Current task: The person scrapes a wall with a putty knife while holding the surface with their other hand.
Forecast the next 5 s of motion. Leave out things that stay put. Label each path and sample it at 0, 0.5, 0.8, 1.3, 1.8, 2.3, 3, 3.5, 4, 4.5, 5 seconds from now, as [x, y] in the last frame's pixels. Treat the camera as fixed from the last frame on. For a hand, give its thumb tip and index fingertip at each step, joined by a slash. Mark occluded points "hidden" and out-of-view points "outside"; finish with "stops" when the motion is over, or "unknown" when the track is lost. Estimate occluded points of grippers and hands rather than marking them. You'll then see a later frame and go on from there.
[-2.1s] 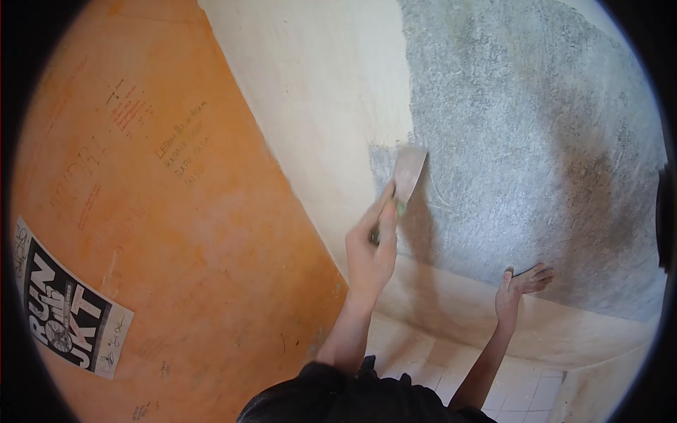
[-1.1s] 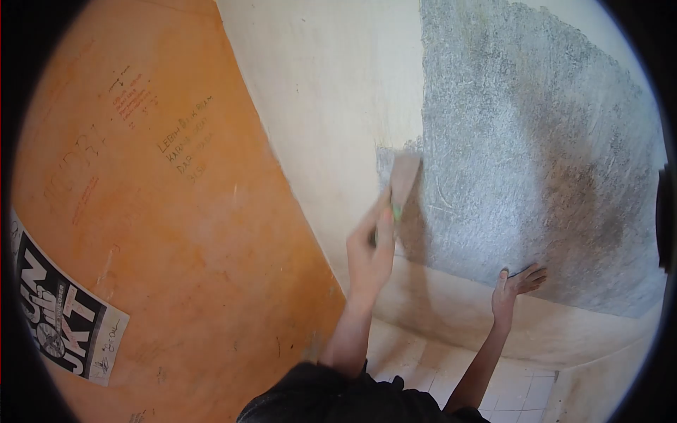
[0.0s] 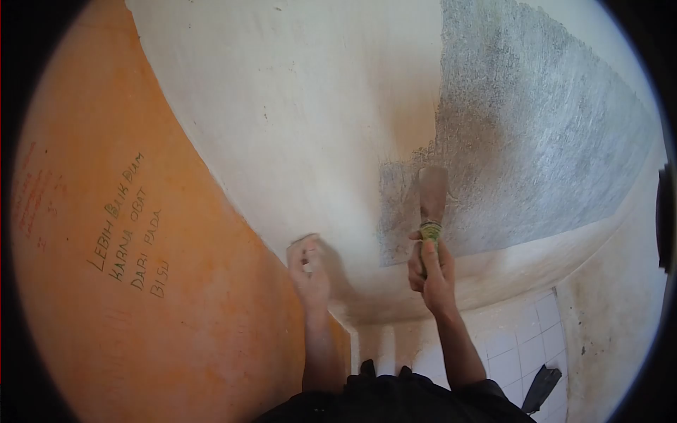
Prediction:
putty knife with green handle: [431, 217] [429, 204] [424, 208] [421, 212] [419, 204] [415, 226] [420, 207] [415, 219] [398, 180] [412, 213] [413, 222]
left hand: [312, 245]/[317, 238] [298, 248]/[298, 246] [298, 252]/[298, 251] [297, 256]/[297, 253] [299, 255]/[299, 250] [290, 229]/[282, 218] [294, 225]/[275, 202] stops
right hand: [431, 240]/[414, 251] [429, 221]/[420, 246] [423, 229]/[413, 252] [419, 233]/[411, 252] [413, 229]/[407, 245] [407, 240]/[396, 254] [413, 234]/[404, 251] [412, 240]/[401, 252] [391, 216]/[381, 232] [405, 233]/[394, 252] [406, 242]/[393, 261]

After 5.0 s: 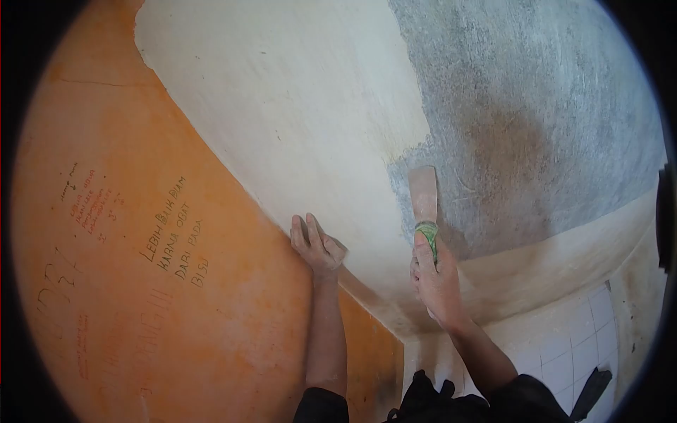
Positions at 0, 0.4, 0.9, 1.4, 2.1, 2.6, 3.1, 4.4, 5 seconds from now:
putty knife with green handle: [425, 216] [414, 205] [417, 212] [406, 181] [416, 214] [420, 208] [408, 201] [405, 209] [412, 215]
left hand: [323, 234]/[306, 214] [325, 238]/[306, 219] [323, 237]/[307, 217] [325, 236]/[306, 217] [321, 236]/[308, 216] [320, 237]/[307, 218] [353, 250]/[326, 234] [367, 256]/[333, 241] [370, 255]/[334, 240]
right hand: [419, 235]/[411, 256] [406, 227]/[399, 247] [409, 230]/[403, 249] [401, 203]/[391, 222] [410, 225]/[410, 248] [421, 227]/[418, 251] [408, 217]/[405, 242] [404, 228]/[404, 252] [411, 231]/[409, 254]

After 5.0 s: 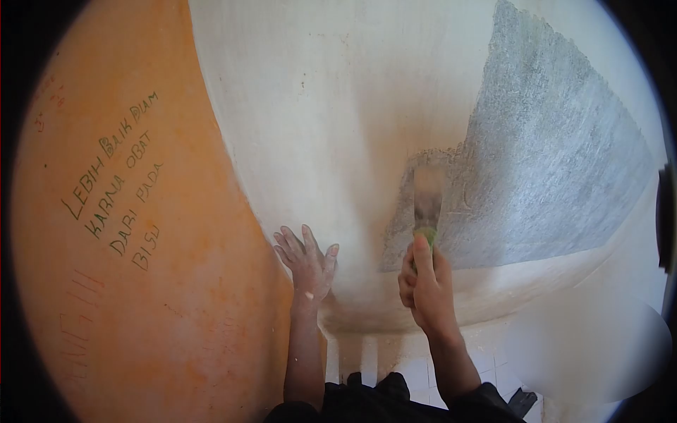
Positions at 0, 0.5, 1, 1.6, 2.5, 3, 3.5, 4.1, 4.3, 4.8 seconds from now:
putty knife with green handle: [425, 220] [426, 211] [420, 207] [421, 212] [414, 214] [417, 210] [424, 212] [430, 214] [444, 179] [444, 214]
right hand: [422, 236]/[411, 261] [420, 229]/[413, 255] [411, 227]/[404, 245] [415, 227]/[406, 251] [404, 226]/[393, 251] [411, 226]/[399, 250] unknown

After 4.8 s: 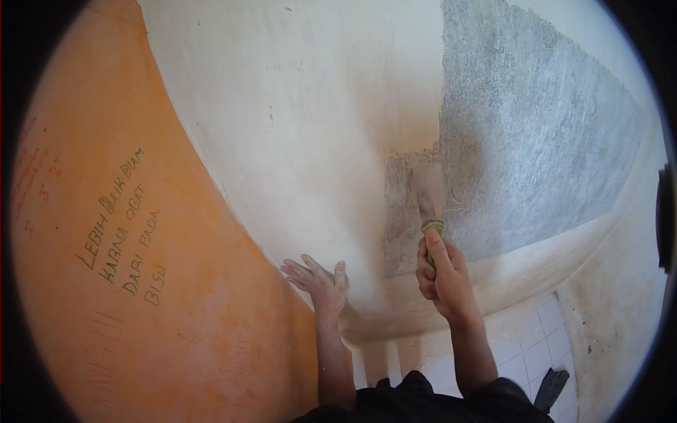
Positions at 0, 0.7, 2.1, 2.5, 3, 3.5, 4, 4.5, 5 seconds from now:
putty knife with green handle: [432, 215] [439, 206] [425, 217] [429, 209] [438, 181] [444, 206] [451, 200] [458, 210] [443, 210]
right hand: [434, 226]/[423, 251] [454, 215]/[440, 240] [443, 216]/[417, 239] [448, 214]/[426, 242] [456, 196]/[430, 223] [462, 210]/[436, 239] [469, 207]/[446, 237] [472, 206]/[448, 234] [461, 218]/[437, 248]

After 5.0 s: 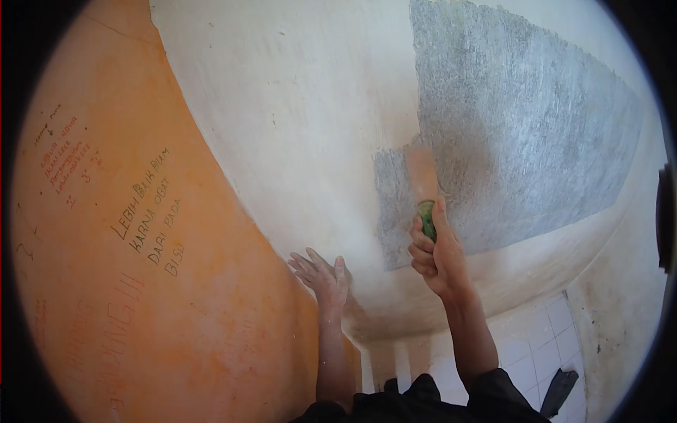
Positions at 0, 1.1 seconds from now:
putty knife with green handle: [425, 198] [414, 206]
right hand: [442, 205]/[421, 233] [428, 207]/[404, 232]

